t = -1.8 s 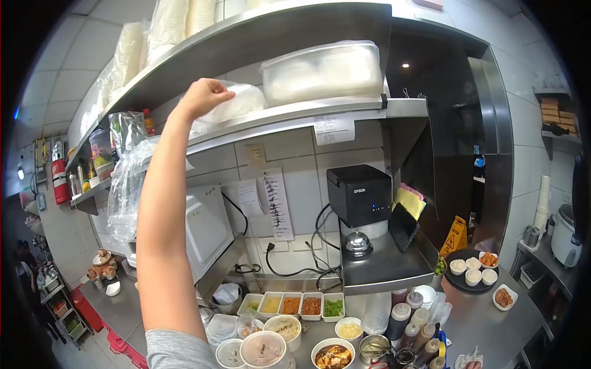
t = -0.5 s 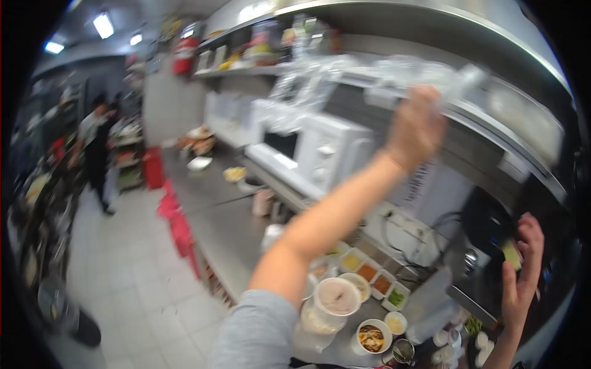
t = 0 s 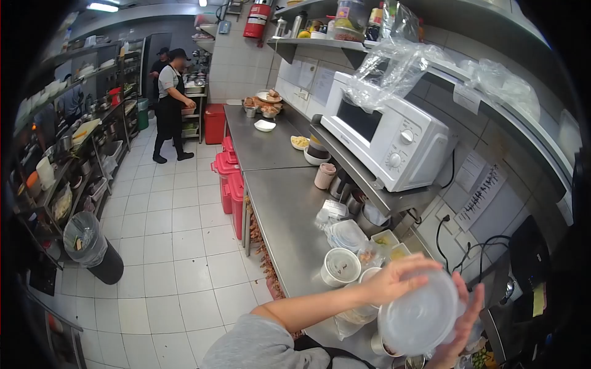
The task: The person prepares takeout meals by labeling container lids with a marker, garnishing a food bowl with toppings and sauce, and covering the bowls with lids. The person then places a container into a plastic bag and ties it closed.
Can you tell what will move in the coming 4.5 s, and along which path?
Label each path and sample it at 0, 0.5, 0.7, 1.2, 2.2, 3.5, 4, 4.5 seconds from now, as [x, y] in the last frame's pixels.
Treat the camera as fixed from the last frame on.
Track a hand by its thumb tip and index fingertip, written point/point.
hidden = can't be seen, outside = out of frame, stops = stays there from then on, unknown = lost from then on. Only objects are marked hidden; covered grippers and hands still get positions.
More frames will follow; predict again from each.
clear round plastic lid: [418, 312] [397, 351] [400, 350] [408, 352] [416, 356] [397, 339] [398, 339] [377, 352]
clear round plastic lid: hidden hidden hidden [396, 330] [350, 233] [370, 240] stops
left hand: [424, 283]/[438, 267] [401, 321]/[406, 318] [404, 319]/[405, 318] [376, 325]/[392, 316] [343, 241]/[353, 233] [405, 336]/[409, 331] [405, 337]/[407, 332] [391, 345]/[389, 350]
right hand: [464, 333]/[469, 281] [436, 357]/[422, 321] [437, 354]/[426, 320] [423, 353]/[432, 344] [429, 362]/[445, 350] [405, 342]/[418, 325] [408, 341]/[416, 328] [393, 347]/[398, 345]

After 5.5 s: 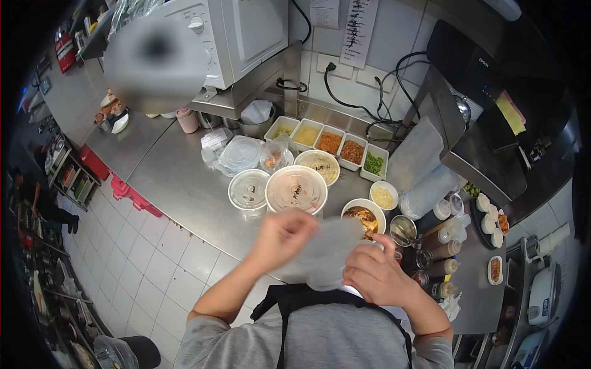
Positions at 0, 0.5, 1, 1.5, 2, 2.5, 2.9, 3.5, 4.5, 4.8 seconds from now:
clear round plastic lid: [331, 269] [367, 271] [378, 268] [381, 277] [381, 255] [405, 232] [353, 253] [358, 248] stops
clear round plastic lid: [319, 247] [234, 147] [244, 154] [244, 154] [244, 154] [244, 154] [244, 154] [244, 154] hidden hidden
white paper bowl of sauced food: [363, 220] [363, 220] [363, 220] [363, 220] [363, 220] [360, 222] [349, 248] [359, 249] [353, 249] [353, 249]
squeeze bottle of brown sauce: hidden hidden hidden hidden hidden hidden hidden hidden [549, 232] [503, 299]
small white sauce dish: hidden hidden hidden hidden hidden hidden hidden hidden [521, 265] [484, 257]
left hand: [312, 227]/[315, 227] [213, 158]/[215, 159] [214, 210]/[278, 153] outside [373, 253]/[397, 226] [350, 228]/[344, 216] [333, 244]/[334, 240] [360, 249]/[359, 227] [500, 279]/[505, 277] [476, 268]/[475, 267]
right hand: [347, 281]/[351, 274] [397, 253]/[399, 254] [410, 243]/[408, 245] [410, 252]/[410, 254] [410, 242]/[410, 230] [430, 242]/[435, 237] [379, 248]/[380, 241] [470, 202]/[473, 193] [552, 235]/[554, 220] [504, 298]/[505, 289]

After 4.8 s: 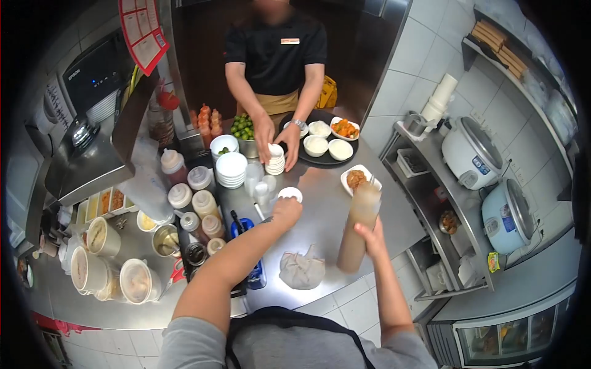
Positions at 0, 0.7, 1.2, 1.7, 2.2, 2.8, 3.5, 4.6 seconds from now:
squeeze bottle of brown sauce: [359, 226] [356, 257] [346, 251] [342, 239] [341, 239] [341, 240] [297, 212] hidden
small white sauce dish: [290, 196] [304, 193] [329, 201] stops
left hand: [295, 212]/[296, 211] [300, 201]/[297, 201] [322, 205]/[323, 204] [290, 187]/[297, 184] [237, 229]/[242, 223] [222, 247]/[227, 239] [151, 289]/[156, 278] [99, 311]/[100, 302]
right hand: [356, 226]/[359, 210] [351, 252]/[353, 242] [343, 237]/[339, 241] [342, 222]/[330, 236] [340, 220]/[329, 232] [340, 221]/[331, 233] [305, 215]/[305, 178] [201, 160]/[207, 145]

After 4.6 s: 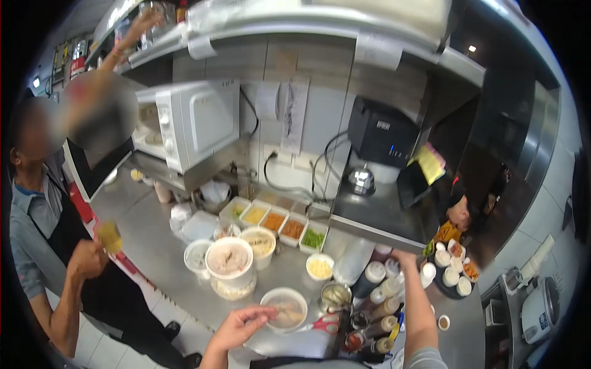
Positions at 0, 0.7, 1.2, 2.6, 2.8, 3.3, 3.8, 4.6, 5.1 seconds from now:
left hand: [266, 320]/[274, 313] [232, 293]/[238, 289] [188, 244]/[193, 243] [186, 218]/[184, 217] [173, 222]/[177, 220] [268, 301]/[271, 299] [277, 297]/[281, 296] [340, 350]/[347, 352] outside
right hand: [391, 252]/[398, 243] [359, 299]/[363, 293] [278, 325]/[280, 310] [281, 323]/[281, 307] [295, 314]/[302, 299] [309, 316]/[317, 302] [293, 313]/[306, 295] [386, 351]/[383, 352] [389, 362]/[389, 363]

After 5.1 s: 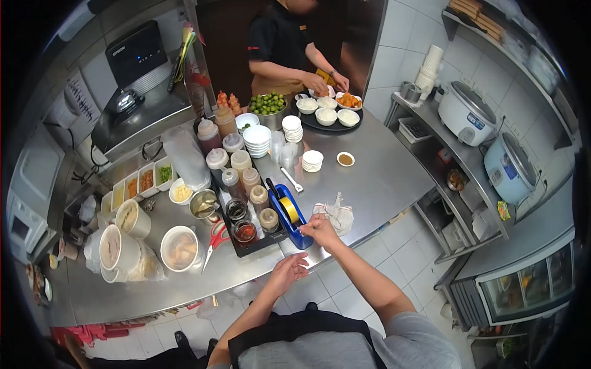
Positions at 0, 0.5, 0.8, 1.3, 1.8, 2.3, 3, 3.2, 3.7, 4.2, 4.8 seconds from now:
strip of clear tape: [296, 224] [341, 278] [337, 284] [187, 252] [188, 251] hidden hidden hidden hidden hidden hidden
clear plastic bag: hidden hidden hidden hidden hidden hidden [109, 131] [72, 156] [139, 232] [257, 289] [240, 309]
left hand: [294, 256]/[306, 256] [304, 240]/[309, 240] [313, 245]/[313, 247] [167, 219]/[161, 213] [183, 238]/[182, 235] [166, 126]/[163, 120] [92, 130]/[98, 126] [48, 167]/[52, 162] [71, 228]/[54, 221] [234, 308]/[245, 308] [215, 319]/[200, 314]
right hand: [300, 230]/[302, 231] [356, 309]/[360, 310] [358, 309]/[360, 305] [216, 291]/[218, 293] [195, 273]/[201, 262] [211, 272]/[220, 272] [213, 267]/[216, 267] [192, 248]/[188, 232] [173, 253]/[167, 243] [304, 234]/[302, 234] [280, 311]/[272, 315]

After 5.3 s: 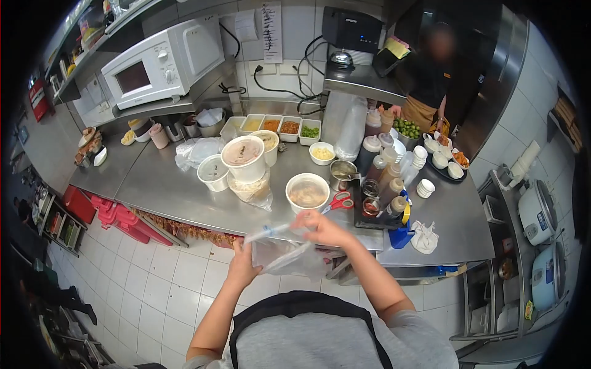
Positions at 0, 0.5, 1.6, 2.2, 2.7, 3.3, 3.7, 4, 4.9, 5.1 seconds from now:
clear round plastic lid: [307, 191] [314, 191] [286, 209] [279, 204] [281, 203] [288, 203] stops
white paper bowl of sauced food: [307, 194] [312, 194] [285, 210] [278, 205] [280, 205] [288, 205] stops
clear plastic bag: [284, 249] [259, 210] [279, 210] [287, 189] [287, 185] [289, 179] [287, 186] [283, 187] [275, 190] [270, 190]
red-handled scissors: [337, 203] [337, 203] [337, 203] [337, 203] [337, 203] [333, 210] [324, 234] [326, 233] [273, 159] [270, 167]
left hand: [262, 268]/[254, 239] [249, 235]/[233, 208] [269, 226]/[260, 194] [260, 197]/[261, 163] [259, 161]/[262, 155] [272, 183]/[269, 177] [273, 177]/[272, 170] [267, 172]/[266, 166] [275, 167]/[275, 164] [275, 165]/[275, 162]
right hand: [305, 235]/[295, 217] [329, 184]/[330, 186] [302, 196]/[304, 188] [322, 167]/[324, 156] [328, 183]/[323, 179] [339, 203]/[339, 200] [338, 238]/[337, 234] [338, 239]/[339, 233] [297, 160]/[292, 144] [285, 167]/[283, 156]

